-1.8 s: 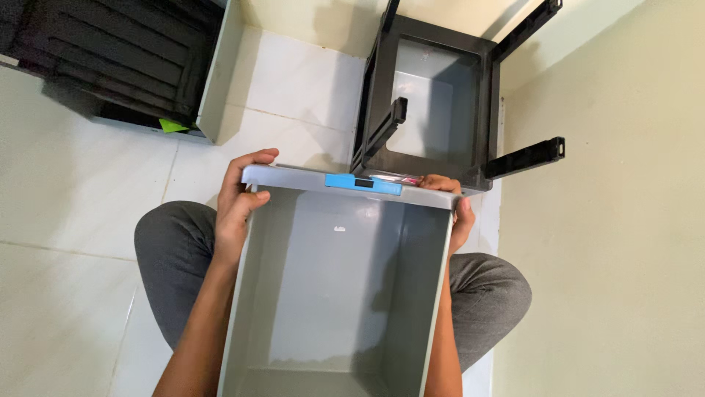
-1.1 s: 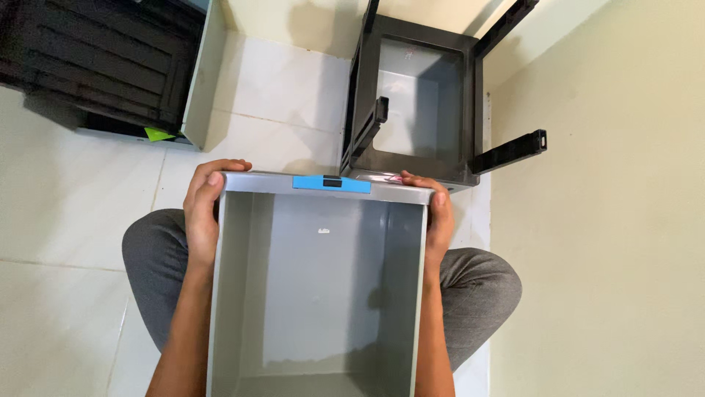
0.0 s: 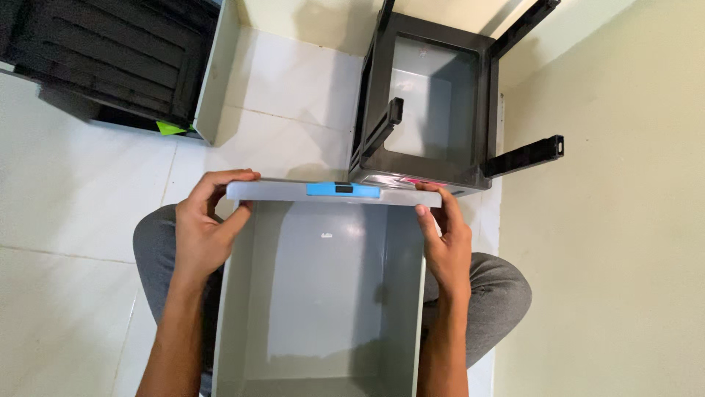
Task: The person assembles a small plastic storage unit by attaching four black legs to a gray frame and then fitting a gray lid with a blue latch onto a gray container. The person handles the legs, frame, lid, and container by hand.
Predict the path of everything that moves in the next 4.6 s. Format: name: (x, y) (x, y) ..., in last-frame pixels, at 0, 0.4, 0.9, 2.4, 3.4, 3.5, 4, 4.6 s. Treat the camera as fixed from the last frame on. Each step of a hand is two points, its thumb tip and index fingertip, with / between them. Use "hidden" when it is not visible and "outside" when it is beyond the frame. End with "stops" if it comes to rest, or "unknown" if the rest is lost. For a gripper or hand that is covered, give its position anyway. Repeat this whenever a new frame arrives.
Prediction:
gray plastic container with blue-latched lid: (324, 287) (320, 285) (322, 287) (363, 218) (373, 237) (363, 236) (369, 242) (363, 265)
left hand: (249, 202)/(250, 175) (236, 208)/(236, 162) (239, 208)/(233, 173) (223, 230)/(189, 201) (211, 276)/(199, 177) (192, 255)/(196, 167) (233, 156)/(263, 135) (225, 183)/(242, 153)
right hand: (418, 207)/(425, 186) (410, 222)/(419, 181) (415, 220)/(425, 185) (506, 260)/(543, 260) (520, 209)/(513, 148) (519, 216)/(498, 161) (520, 215)/(492, 171) (519, 206)/(502, 176)

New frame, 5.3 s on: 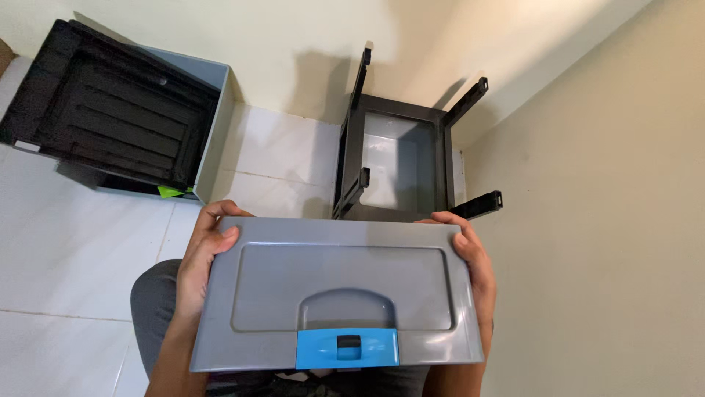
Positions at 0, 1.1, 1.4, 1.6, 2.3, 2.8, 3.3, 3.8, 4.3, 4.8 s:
gray plastic container with blue-latched lid: (339, 296) (334, 294) (334, 290) (332, 306) (331, 321) (329, 319) (334, 306) (324, 277) (324, 264) (325, 315)
left hand: (228, 233)/(238, 210) (224, 230)/(232, 205) (222, 232)/(239, 210) (231, 239)/(248, 219) (311, 249)/(286, 256) (311, 257)/(296, 252) (308, 241)/(300, 234) (211, 220)/(230, 228) (242, 278)/(205, 200) (253, 226)/(240, 200)
right hand: (462, 237)/(436, 216) (452, 239)/(433, 219) (451, 231)/(430, 213) (437, 233)/(423, 223) (364, 249)/(377, 252) (355, 247)/(368, 247) (358, 244)/(370, 238) (452, 225)/(424, 222) (423, 270)/(447, 230) (423, 246)/(420, 247)

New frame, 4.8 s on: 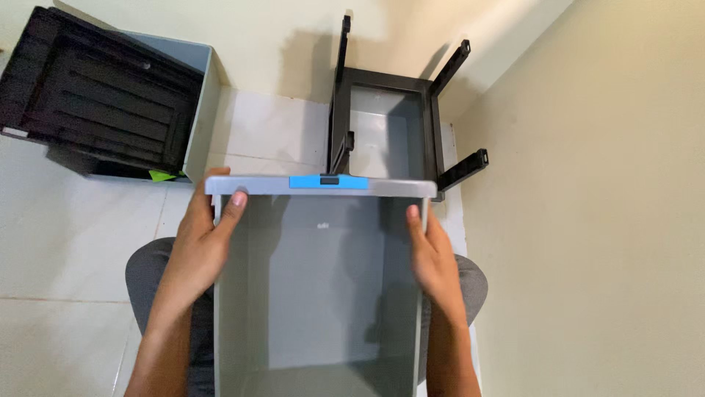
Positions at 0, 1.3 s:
gray plastic container with blue-latched lid: (319, 281) (311, 296)
left hand: (241, 193)/(227, 170) (237, 237)/(235, 197)
right hand: (415, 211)/(413, 215) (384, 233)/(390, 191)

